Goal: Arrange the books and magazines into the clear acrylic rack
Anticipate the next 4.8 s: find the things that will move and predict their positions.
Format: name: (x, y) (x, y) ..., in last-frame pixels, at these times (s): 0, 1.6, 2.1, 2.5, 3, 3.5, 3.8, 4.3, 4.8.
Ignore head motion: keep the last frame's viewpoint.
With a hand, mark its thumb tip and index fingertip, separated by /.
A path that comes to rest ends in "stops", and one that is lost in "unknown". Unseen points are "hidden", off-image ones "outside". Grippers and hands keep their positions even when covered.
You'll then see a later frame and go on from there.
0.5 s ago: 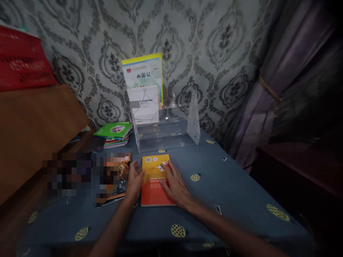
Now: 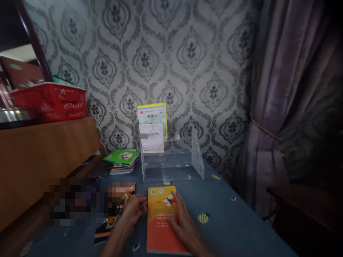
orange and red paperback book: (165, 218) hidden (155, 173) (152, 143) (154, 126) (153, 134) (154, 136) stops

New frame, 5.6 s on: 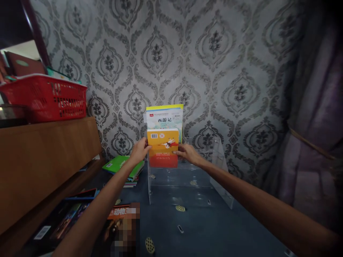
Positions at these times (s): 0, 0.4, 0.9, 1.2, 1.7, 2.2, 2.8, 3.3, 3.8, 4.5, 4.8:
lion cover animal magazine: (123, 231) (123, 231) (123, 231) (123, 231) (123, 231) (123, 231) (123, 231) (123, 231) (123, 231) outside outside
left hand: (150, 146)/(149, 145) (149, 146)/(149, 144) (150, 147)/(149, 143) (150, 148)/(149, 143) (150, 149)/(149, 143) (150, 149)/(149, 144) (147, 152)/(146, 144) (139, 162)/(138, 155) (116, 196)/(119, 194) (117, 228)/(121, 212) (127, 246)/(133, 221)
right hand: (172, 152)/(172, 152) (173, 151)/(172, 150) (174, 153)/(175, 150) (173, 153)/(174, 150) (174, 154)/(173, 150) (176, 154)/(172, 150) (176, 155)/(174, 151) (176, 157)/(173, 152) (176, 189)/(172, 176) (128, 248)/(125, 226) (144, 243)/(141, 226)

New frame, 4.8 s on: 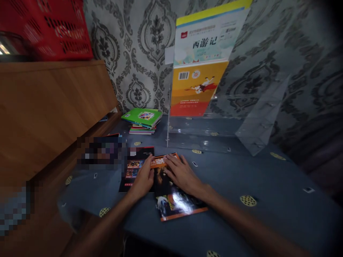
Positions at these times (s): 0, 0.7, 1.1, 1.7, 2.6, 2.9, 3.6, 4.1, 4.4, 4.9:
lion cover animal magazine: (174, 187) (190, 190) (196, 192) (198, 194) (201, 196) (199, 192) (188, 194) (189, 196) (195, 197) (223, 191)
left hand: (151, 170)/(154, 157) (161, 168)/(166, 158) (163, 168)/(170, 163) (172, 160)/(180, 157) (199, 207)/(208, 198) (204, 244)/(222, 228) (158, 184)/(164, 174) (159, 184)/(164, 174) (166, 179)/(164, 165) (180, 165)/(177, 154)
right hand: (165, 169)/(161, 160) (178, 174)/(177, 160) (192, 171)/(186, 160) (192, 170)/(187, 160) (193, 168)/(189, 159) (193, 168)/(188, 159) (166, 192)/(158, 184) (183, 225)/(175, 202) (185, 220)/(177, 197) (200, 196)/(197, 184)

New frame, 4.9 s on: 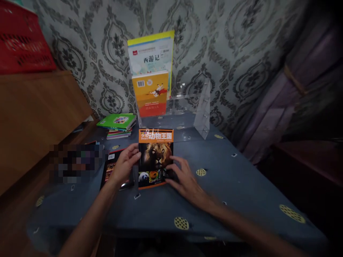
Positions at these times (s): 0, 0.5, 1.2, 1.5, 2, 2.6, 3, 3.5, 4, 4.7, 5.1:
lion cover animal magazine: (155, 158) (155, 175) (156, 177) (156, 177) (156, 173) (151, 175) (153, 177) (154, 176) (155, 178) (164, 159) (156, 143)
left hand: (144, 153)/(144, 147) (138, 180)/(146, 182) (139, 183)/(148, 182) (147, 174)/(154, 167) (171, 190)/(178, 182) (151, 199)/(158, 193) (137, 189)/(145, 186) (142, 192)/(157, 187) (152, 190)/(163, 186) (147, 154)/(152, 156) (141, 138)/(145, 137)
right hand: (167, 176)/(164, 168) (176, 163)/(168, 158) (154, 159)/(148, 152) (163, 157)/(156, 152) (165, 156)/(157, 150) (158, 184)/(147, 176) (159, 215)/(142, 211) (180, 196)/(170, 195) (177, 193)/(171, 195) (176, 165)/(166, 156) (164, 147)/(161, 142)

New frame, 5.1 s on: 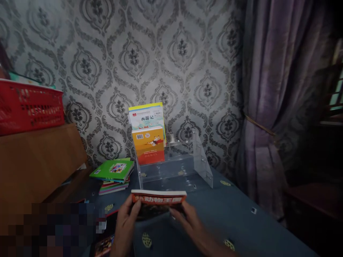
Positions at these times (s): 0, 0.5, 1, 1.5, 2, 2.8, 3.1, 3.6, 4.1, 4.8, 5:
lion cover animal magazine: (159, 205) (151, 205) (141, 194) (147, 192) (146, 172) (156, 193) (153, 169) (152, 139) (150, 138) (150, 147) (149, 147)
left hand: (141, 199)/(145, 195) (130, 190)/(137, 188) (121, 178)/(129, 176) (131, 187)/(131, 184) (129, 172)/(132, 172) (143, 193)/(142, 190) (139, 174)/(140, 167) (138, 144)/(138, 140) (138, 142)/(138, 137) (138, 149)/(139, 146) (136, 150)/(136, 148)
right hand: (170, 210)/(164, 200) (161, 206)/(160, 201) (147, 193)/(150, 189) (159, 191)/(157, 188) (161, 170)/(159, 170) (169, 186)/(165, 187) (168, 167)/(164, 166) (166, 137)/(163, 135) (163, 136)/(160, 135) (163, 144)/(163, 147) (162, 145)/(162, 145)

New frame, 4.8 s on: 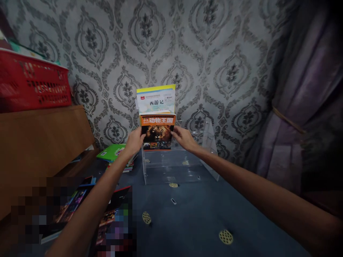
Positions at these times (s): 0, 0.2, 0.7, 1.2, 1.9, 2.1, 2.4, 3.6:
black magazine with red trim: (115, 222) (115, 222) (115, 222) (115, 222) (115, 222) (115, 222) (115, 222) (130, 248)
left hand: (144, 135)/(146, 132) (143, 135)/(143, 134) (143, 133)/(141, 129) (141, 131)/(143, 131) (140, 131)/(143, 131) (140, 132)/(142, 130) (139, 132)/(143, 130) (132, 223)/(139, 204)
right hand: (171, 132)/(171, 134) (170, 133)/(170, 133) (169, 131)/(169, 127) (170, 129)/(167, 127) (172, 135)/(170, 134) (172, 135)/(170, 135) (172, 135)/(169, 135) (125, 216)/(120, 203)

